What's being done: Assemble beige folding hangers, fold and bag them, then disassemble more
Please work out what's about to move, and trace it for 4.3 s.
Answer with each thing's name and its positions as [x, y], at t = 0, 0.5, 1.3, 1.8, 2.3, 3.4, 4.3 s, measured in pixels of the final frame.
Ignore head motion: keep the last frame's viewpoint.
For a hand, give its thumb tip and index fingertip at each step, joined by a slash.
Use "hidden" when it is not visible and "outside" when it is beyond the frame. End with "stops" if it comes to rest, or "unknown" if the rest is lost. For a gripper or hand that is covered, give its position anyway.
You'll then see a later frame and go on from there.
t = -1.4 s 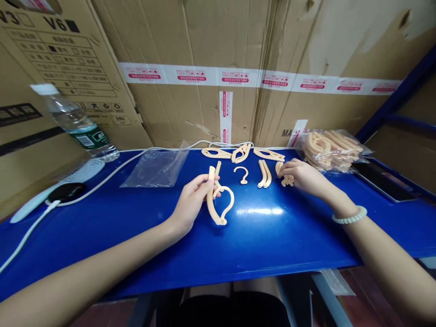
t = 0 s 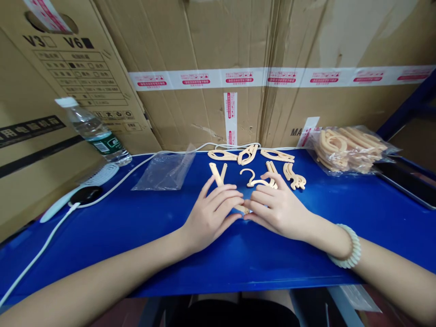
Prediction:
curved beige hanger arm: [219, 182] [208, 190] [216, 184] [221, 178] stops
beige hanger hook: [259, 183] [257, 189] [253, 171] [254, 179] stops
left hand: [238, 211]/[243, 203] [240, 213]/[236, 214] [218, 191]/[226, 194] [229, 194]/[232, 190] [229, 193]/[235, 189] [228, 196]/[237, 192] [224, 160]/[233, 157]
right hand: [245, 212]/[245, 207] [241, 224]/[243, 213] [250, 187]/[246, 185] [257, 182]/[250, 176] [297, 190]/[286, 182] [266, 225]/[272, 223] [268, 225]/[272, 221]

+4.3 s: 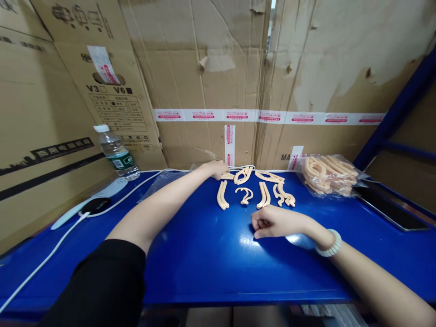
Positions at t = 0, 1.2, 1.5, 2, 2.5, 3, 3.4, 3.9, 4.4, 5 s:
beige folding hanger: [225, 175] [232, 209] [225, 200] [239, 216] [232, 230] [231, 232] [231, 232] [226, 225] [229, 224] [232, 221]
beige hanger end piece: hidden hidden hidden hidden hidden hidden hidden [297, 170] [283, 189] hidden
left hand: [220, 179]/[229, 176] [229, 198]/[227, 196] [219, 188]/[216, 185] [242, 219]/[242, 219] [244, 219]/[249, 222] [244, 216]/[239, 229] [244, 217]/[240, 230] [245, 205]/[244, 217] [243, 204]/[243, 206] [241, 204]/[243, 202]
right hand: [255, 239]/[259, 235] [250, 207]/[255, 209] [256, 199]/[257, 199] [253, 205]/[254, 204] [249, 215]/[247, 215] [253, 215]/[247, 222] [256, 218]/[248, 225] [282, 176]/[280, 180] [286, 189]/[282, 185] [267, 193]/[261, 187]

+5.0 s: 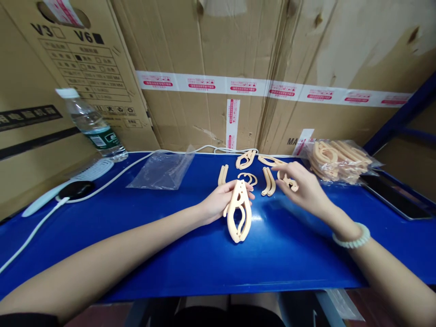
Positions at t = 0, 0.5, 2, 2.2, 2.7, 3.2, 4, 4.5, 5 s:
beige folding hanger: [239, 212] [237, 209] [235, 189] [235, 189] [232, 187] [235, 186] [240, 181] [242, 187] [246, 199]
curved beige hanger arm: hidden hidden [277, 173] [265, 176] [262, 179] [266, 173] stops
left hand: [249, 193]/[251, 190] [244, 182]/[250, 184] [240, 178]/[236, 193] [240, 178]/[236, 193] [236, 177]/[235, 190] [239, 184]/[238, 180] [240, 188]/[242, 178] [238, 191]/[243, 186] [242, 199]/[249, 190]
right hand: [278, 181]/[271, 174] [247, 227]/[245, 225] [273, 182]/[267, 181] [267, 185]/[260, 186] [262, 196]/[261, 193] [259, 198]/[250, 183] [256, 210]/[249, 195] [266, 196]/[260, 186] [258, 196]/[255, 198]

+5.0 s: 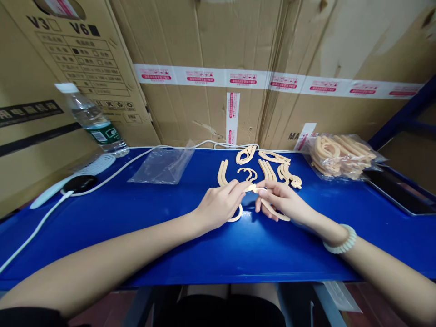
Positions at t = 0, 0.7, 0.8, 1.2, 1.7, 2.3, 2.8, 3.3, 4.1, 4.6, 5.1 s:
beige folding hanger: [245, 193] [242, 199] [242, 199] [225, 195] [223, 184] [225, 180] [221, 175] [212, 169] [218, 179] [220, 169] [221, 167]
beige hanger end piece: hidden hidden hidden [286, 176] [282, 172] [279, 170] hidden hidden hidden hidden [284, 176]
beige hanger hook: hidden hidden hidden hidden hidden hidden hidden [255, 194] [251, 175] [254, 178] [254, 178]
left hand: [241, 193]/[248, 185] [243, 196]/[238, 201] [244, 195]/[239, 201] [234, 175]/[236, 177] [225, 165]/[226, 166] [223, 165]/[214, 151] [243, 197]/[243, 197] [236, 195]/[236, 202] [220, 188]/[224, 183] [229, 189]/[230, 185] [230, 188]/[231, 185]
right hand: [257, 190]/[254, 193] [255, 204]/[252, 211] [257, 203]/[252, 208] [284, 170]/[278, 171] [284, 171]/[270, 165] [243, 200]/[243, 195] [245, 202]/[250, 197] [245, 200]/[246, 199] [251, 184]/[247, 182] [268, 172]/[266, 166] [289, 188]/[279, 180]

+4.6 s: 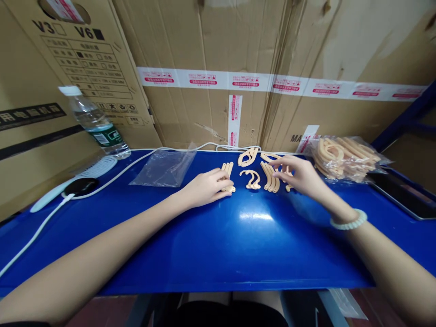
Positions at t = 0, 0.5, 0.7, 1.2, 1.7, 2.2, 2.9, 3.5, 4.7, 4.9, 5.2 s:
beige hanger end piece: hidden [288, 179] [294, 177] [297, 179] [296, 179] [293, 178] [288, 176] stops
left hand: [232, 192]/[232, 188] [232, 191]/[233, 188] [232, 192]/[233, 188] [231, 190]/[232, 187] [232, 190]/[232, 187] [233, 190]/[233, 186] [239, 201]/[229, 203] [244, 214]/[229, 218] stops
right hand: [271, 175]/[269, 169] [292, 192]/[282, 183] [299, 189]/[289, 182] [308, 189]/[292, 173] [302, 190]/[290, 180] [273, 189]/[268, 181] [290, 168]/[299, 176] [290, 218]/[292, 214] [280, 165]/[286, 163] stops

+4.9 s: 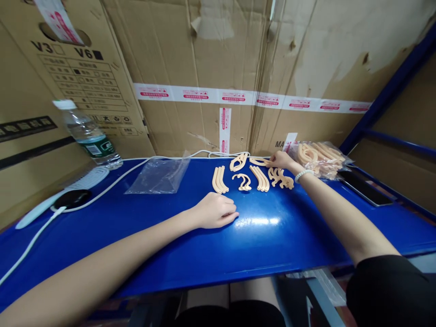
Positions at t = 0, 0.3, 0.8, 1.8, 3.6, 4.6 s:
beige folding hanger: [263, 162] [264, 161] [268, 156] [232, 195] [232, 219] [232, 209]
left hand: [238, 212]/[224, 218] [238, 212]/[224, 217] [235, 195]/[233, 195] [226, 178]/[227, 188] [245, 203]/[236, 215] [239, 192]/[242, 190]
right hand: [266, 166]/[270, 165] [267, 165]/[271, 163] [272, 151]/[271, 151] [263, 174]/[268, 177] [254, 207]/[251, 214] [287, 177]/[281, 177]

